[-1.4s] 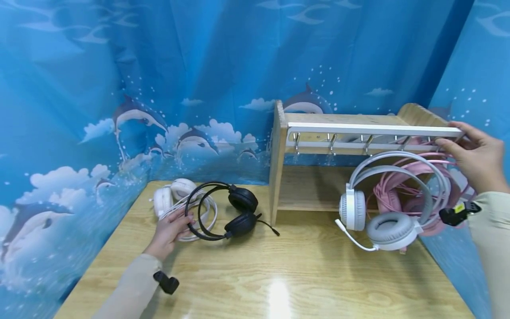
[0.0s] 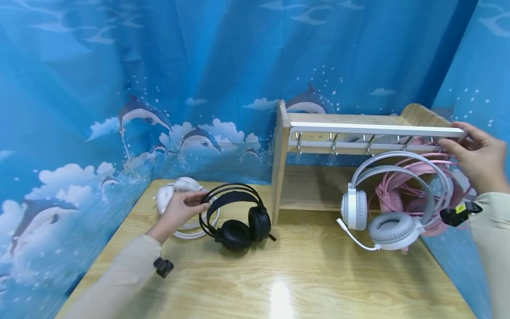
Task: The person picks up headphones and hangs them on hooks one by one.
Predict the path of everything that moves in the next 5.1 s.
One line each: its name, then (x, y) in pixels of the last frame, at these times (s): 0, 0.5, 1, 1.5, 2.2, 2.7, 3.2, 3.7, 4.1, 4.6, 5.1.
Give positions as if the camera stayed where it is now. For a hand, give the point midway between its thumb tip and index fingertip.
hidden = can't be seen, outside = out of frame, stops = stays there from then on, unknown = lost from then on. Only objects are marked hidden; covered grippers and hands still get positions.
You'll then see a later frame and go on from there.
black headphones: (235, 216) (236, 215) (242, 216) (253, 216) (291, 222) (321, 209) (339, 201) (341, 205) (338, 202) (335, 200) (333, 201)
left hand: (207, 198) (206, 204) (215, 201) (235, 191) (273, 185) (295, 165) (312, 158) (312, 162) (310, 160) stops

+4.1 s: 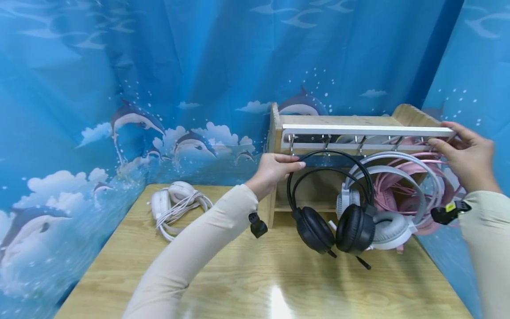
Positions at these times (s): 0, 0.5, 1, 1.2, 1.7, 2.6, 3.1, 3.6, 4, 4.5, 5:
black headphones: (331, 203) (328, 202) (326, 203) (326, 203) (317, 205) (304, 195) (308, 193) (308, 193) (315, 201) stops
left hand: (303, 162) (301, 160) (301, 160) (301, 161) (294, 162) (288, 158) (295, 154) (295, 156) (302, 162) stops

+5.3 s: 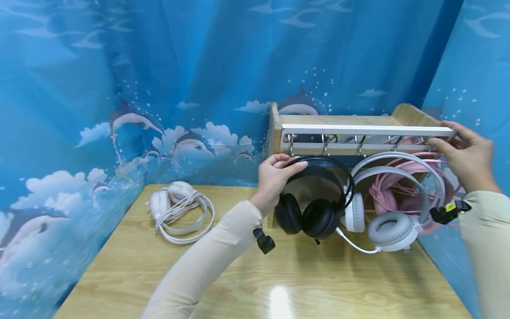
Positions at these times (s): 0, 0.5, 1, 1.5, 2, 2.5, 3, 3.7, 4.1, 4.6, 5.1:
left hand: (298, 161) (299, 156) (299, 155) (293, 159) (285, 166) (277, 173) (247, 189) (198, 212) (190, 224) (189, 230) (187, 228)

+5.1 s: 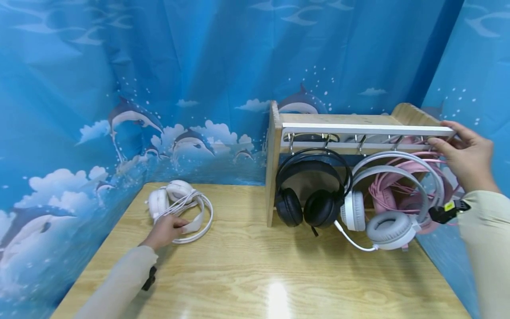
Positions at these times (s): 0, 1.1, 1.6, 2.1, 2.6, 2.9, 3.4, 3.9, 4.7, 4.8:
white headphones with wrapped cable: (180, 208) (184, 211) (184, 211) (186, 213) (192, 215) (197, 217) (197, 221) (196, 212) stops
left hand: (187, 227) (198, 241) (197, 245) (197, 241) (202, 237) (202, 226) (198, 200) (188, 186) (188, 194) (188, 194)

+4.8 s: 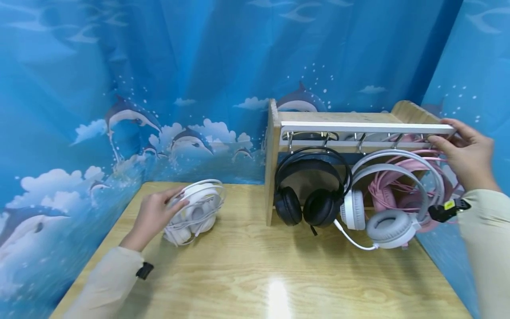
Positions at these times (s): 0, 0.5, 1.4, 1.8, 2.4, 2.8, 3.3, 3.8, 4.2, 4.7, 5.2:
white headphones with wrapped cable: (194, 212) (194, 211) (224, 222) (247, 224) (270, 209) (278, 204) (280, 202) stops
left hand: (186, 193) (188, 192) (210, 189) (226, 184) (250, 166) (260, 156) (265, 154) (272, 152) (271, 153) (268, 156) (268, 156)

